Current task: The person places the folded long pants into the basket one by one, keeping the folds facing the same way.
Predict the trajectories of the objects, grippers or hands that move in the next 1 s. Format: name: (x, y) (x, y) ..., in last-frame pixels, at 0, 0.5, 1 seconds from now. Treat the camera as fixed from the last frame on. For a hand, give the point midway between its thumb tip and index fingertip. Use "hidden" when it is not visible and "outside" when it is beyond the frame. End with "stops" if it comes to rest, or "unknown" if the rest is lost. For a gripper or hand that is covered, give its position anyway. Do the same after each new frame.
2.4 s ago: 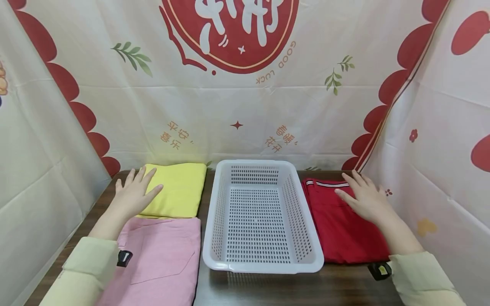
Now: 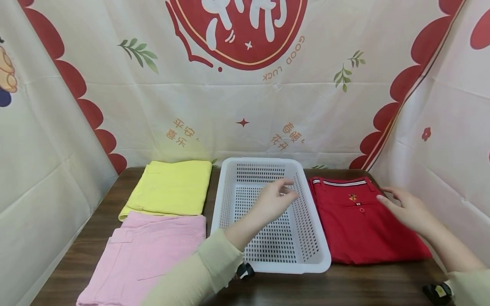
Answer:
left hand: (305, 187) (336, 202) (366, 227)
right hand: (387, 194) (390, 194) (398, 196)

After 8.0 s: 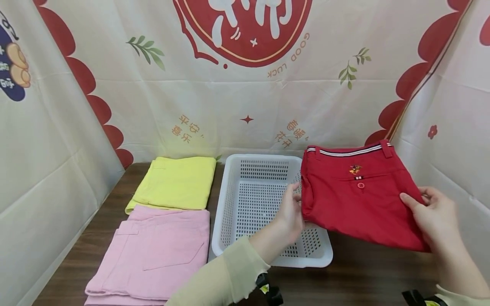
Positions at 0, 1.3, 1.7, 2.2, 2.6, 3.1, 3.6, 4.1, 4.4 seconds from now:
folded red pants: (361, 196) (309, 206) (296, 203) (284, 202) (278, 201) (273, 202) (271, 204) (270, 207) (268, 207)
left hand: (313, 188) (275, 192) (263, 191) (255, 189) (250, 188) (247, 190) stops
right hand: (414, 194) (359, 198) (345, 195) (332, 190) (320, 192) (312, 194) (308, 195) (304, 196) (302, 197)

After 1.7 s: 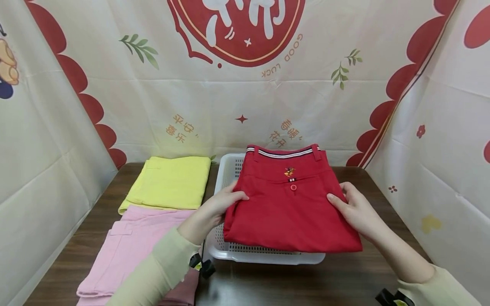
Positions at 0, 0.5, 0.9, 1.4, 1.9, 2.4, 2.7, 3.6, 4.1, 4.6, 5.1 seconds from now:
folded red pants: (289, 201) (278, 201) (272, 199) (268, 201) (265, 203) (264, 205) (263, 206) (264, 211) stops
left hand: (257, 190) (249, 188) (245, 187) (241, 189) (241, 192) (240, 191) (241, 191) (249, 201) (249, 202) (248, 216) (242, 226)
right hand: (337, 193) (325, 188) (313, 191) (305, 192) (301, 194) (298, 194) (296, 196) (292, 200) (291, 206) (296, 219) (297, 224)

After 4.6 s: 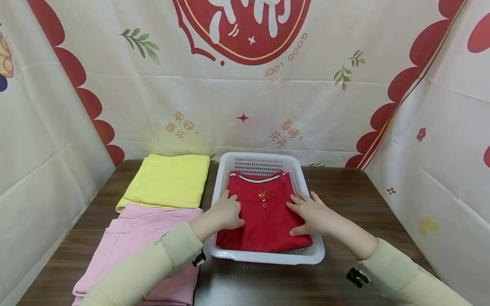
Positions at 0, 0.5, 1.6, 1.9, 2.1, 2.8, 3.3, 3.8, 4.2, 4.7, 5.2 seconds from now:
left hand: (249, 216) (242, 225) (241, 227) (242, 229) (242, 229) (239, 223) (244, 199) (251, 191) (252, 192) (249, 198) (248, 191)
right hand: (296, 219) (298, 225) (297, 224) (296, 225) (296, 226) (297, 217) (291, 195) (277, 182) (277, 186) (278, 193) (277, 193)

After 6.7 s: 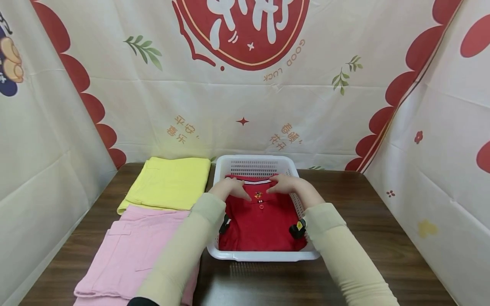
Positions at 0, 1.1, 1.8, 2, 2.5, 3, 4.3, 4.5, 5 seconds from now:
left hand: (255, 191) (244, 223) (239, 238) (238, 238) (242, 243) (243, 241) (245, 240) (246, 238) (239, 222)
right hand: (275, 187) (286, 208) (295, 235) (295, 237) (294, 241) (293, 238) (292, 238) (291, 236) (289, 227)

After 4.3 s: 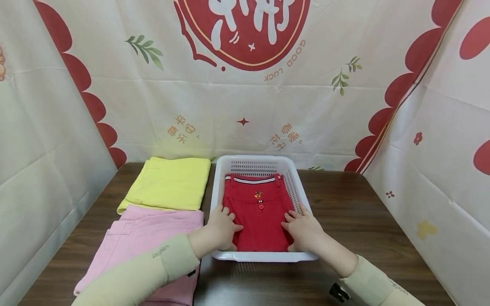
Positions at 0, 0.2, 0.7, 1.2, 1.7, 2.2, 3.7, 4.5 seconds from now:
left hand: (246, 240) (247, 237) (240, 222) (235, 213) (203, 197) (172, 189) (117, 219) (116, 230)
right hand: (292, 237) (291, 236) (289, 227) (285, 219) (278, 206) (262, 202) (202, 273) (207, 267)

